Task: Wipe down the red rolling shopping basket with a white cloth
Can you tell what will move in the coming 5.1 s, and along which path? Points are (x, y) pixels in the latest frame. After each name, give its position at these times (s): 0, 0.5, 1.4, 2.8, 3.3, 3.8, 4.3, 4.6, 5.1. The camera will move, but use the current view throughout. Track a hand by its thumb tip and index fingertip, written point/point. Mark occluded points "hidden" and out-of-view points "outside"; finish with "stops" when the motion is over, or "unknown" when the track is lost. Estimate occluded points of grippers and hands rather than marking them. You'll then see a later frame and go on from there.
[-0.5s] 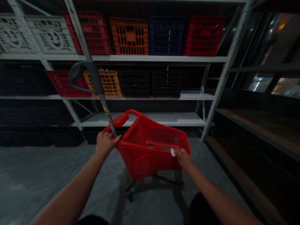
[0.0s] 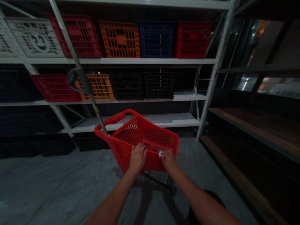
red rolling shopping basket: (141, 144) (139, 143) (135, 147) (139, 151) stops
white cloth: (161, 154) (152, 156) (153, 169) (165, 157) (163, 158) (161, 163) (157, 156) (154, 166) (151, 170)
left hand: (145, 151)/(145, 147) (147, 153)/(147, 152) (144, 154)/(133, 149) (129, 163)/(133, 153) (157, 166)/(153, 170) (152, 170)/(148, 176) (148, 176)/(144, 181) (143, 180)/(139, 185) (139, 179)/(133, 185)
right hand: (163, 156)/(159, 154) (155, 157)/(152, 158) (156, 176)/(150, 174) (168, 161)/(163, 159) (164, 159)/(162, 159) (162, 163)/(161, 163) (157, 158)/(155, 158) (153, 165)/(151, 166) (150, 173)/(146, 174)

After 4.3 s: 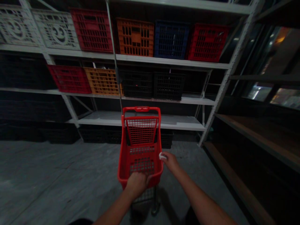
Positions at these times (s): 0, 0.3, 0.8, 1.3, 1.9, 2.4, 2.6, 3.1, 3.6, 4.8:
red rolling shopping basket: (141, 150) (141, 152) (142, 150) (142, 151) (139, 149) (140, 151) (143, 151) (146, 152) (146, 152) (145, 150)
white cloth: (162, 156) (158, 166) (155, 169) (158, 147) (155, 145) (155, 149) (150, 151) (165, 147) (164, 146) (187, 140)
left hand: (151, 175)/(146, 179) (147, 178)/(142, 183) (142, 176)/(136, 182) (134, 174)/(130, 180) (137, 170)/(135, 170) (125, 172)/(123, 177) (126, 165)/(123, 171) (125, 161)/(122, 165) (125, 162)/(123, 163) (161, 145)/(156, 148)
right hand: (162, 158)/(159, 157) (158, 165)/(155, 165) (153, 172)/(149, 172) (157, 147)/(155, 149) (154, 146)/(152, 148) (155, 148)/(152, 149) (151, 151)/(147, 152) (167, 149)/(162, 145) (166, 150)/(160, 146) (186, 142)/(184, 140)

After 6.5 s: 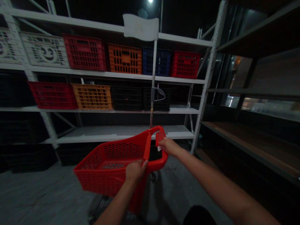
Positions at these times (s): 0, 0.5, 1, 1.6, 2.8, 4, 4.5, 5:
red rolling shopping basket: (124, 166) (123, 166) (124, 167) (124, 168) (118, 164) (121, 161) (119, 162) (117, 163)
white cloth: (160, 148) (157, 148) (156, 169) (160, 146) (146, 142) (157, 149) (149, 144) (136, 152)
left hand: (146, 160)/(142, 165) (141, 162)/(139, 164) (141, 162)/(139, 166) (135, 166)/(134, 172) (139, 166)/(135, 173) (134, 169)/(130, 175) (127, 174)/(123, 181) (126, 175)/(124, 180)
right hand: (161, 148)/(161, 150) (160, 149)/(158, 152) (159, 173)/(155, 171) (163, 146)/(161, 145) (148, 141)/(146, 142) (159, 150)/(159, 148) (151, 144)/(148, 144) (139, 151)/(136, 154)

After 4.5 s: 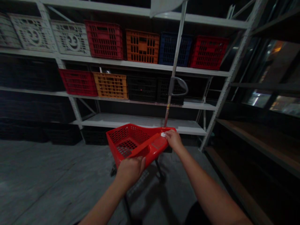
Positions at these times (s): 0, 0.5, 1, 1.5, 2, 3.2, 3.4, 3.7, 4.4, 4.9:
red rolling shopping basket: (137, 147) (135, 148) (138, 147) (140, 148) (140, 148) (142, 148) (142, 148) (143, 149) (142, 147) (145, 148)
white cloth: (164, 134) (151, 140) (145, 143) (168, 138) (159, 142) (166, 138) (174, 145) (158, 148) (169, 143) (166, 148)
left hand: (145, 159)/(140, 164) (144, 159)/(141, 164) (136, 156)/(134, 162) (129, 152)/(127, 157) (131, 144)/(126, 149) (123, 143)/(120, 148) (124, 143)/(120, 148) (127, 143)/(123, 148) (121, 142)/(118, 143) (115, 137)/(114, 135)
right hand: (166, 135)/(163, 135) (153, 140)/(151, 142) (149, 140)/(145, 143) (170, 136)/(167, 137) (163, 146)/(158, 143) (169, 138)/(168, 140) (176, 145)/(175, 140) (157, 155)/(153, 150) (171, 144)/(166, 142) (171, 147)/(168, 144)

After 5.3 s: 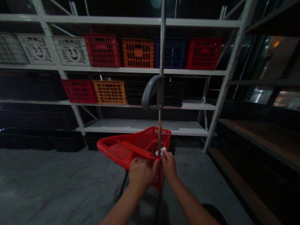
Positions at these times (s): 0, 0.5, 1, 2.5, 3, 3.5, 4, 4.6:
red rolling shopping basket: (142, 153) (141, 152) (152, 151) (151, 160) (150, 161) (149, 161) (150, 161) (153, 162)
white cloth: (162, 151) (155, 155) (144, 163) (131, 148) (132, 155) (136, 134) (133, 155) (175, 163)
left hand: (154, 162)/(151, 164) (139, 164)/(135, 170) (135, 158)/(133, 165) (123, 158)/(119, 165) (121, 160)/(119, 167) (120, 163)/(118, 171) (122, 159)/(119, 166) (122, 152)/(118, 158)
right hand: (163, 155)/(159, 151) (156, 160)/(152, 154) (146, 169)/(141, 167) (132, 152)/(130, 152) (130, 156)/(129, 156) (134, 133)/(134, 135) (135, 156)/(132, 154) (174, 164)/(169, 161)

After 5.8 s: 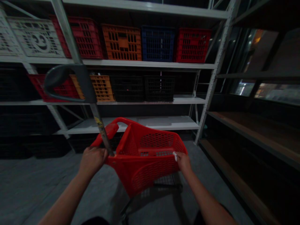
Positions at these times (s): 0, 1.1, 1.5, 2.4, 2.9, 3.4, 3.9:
white cloth: (176, 156) (173, 156) (179, 162) (159, 215) (155, 211) (152, 207) (148, 184)
left hand: (108, 151)/(104, 157) (108, 148)/(105, 153) (98, 150)/(98, 144) (158, 207)/(161, 212) unknown
right hand: (178, 157)/(173, 153) (177, 159)/(171, 154) (182, 161)/(180, 157) (149, 132)/(152, 134) (141, 133)/(144, 134) (143, 137)/(145, 138) (153, 173)/(152, 176)

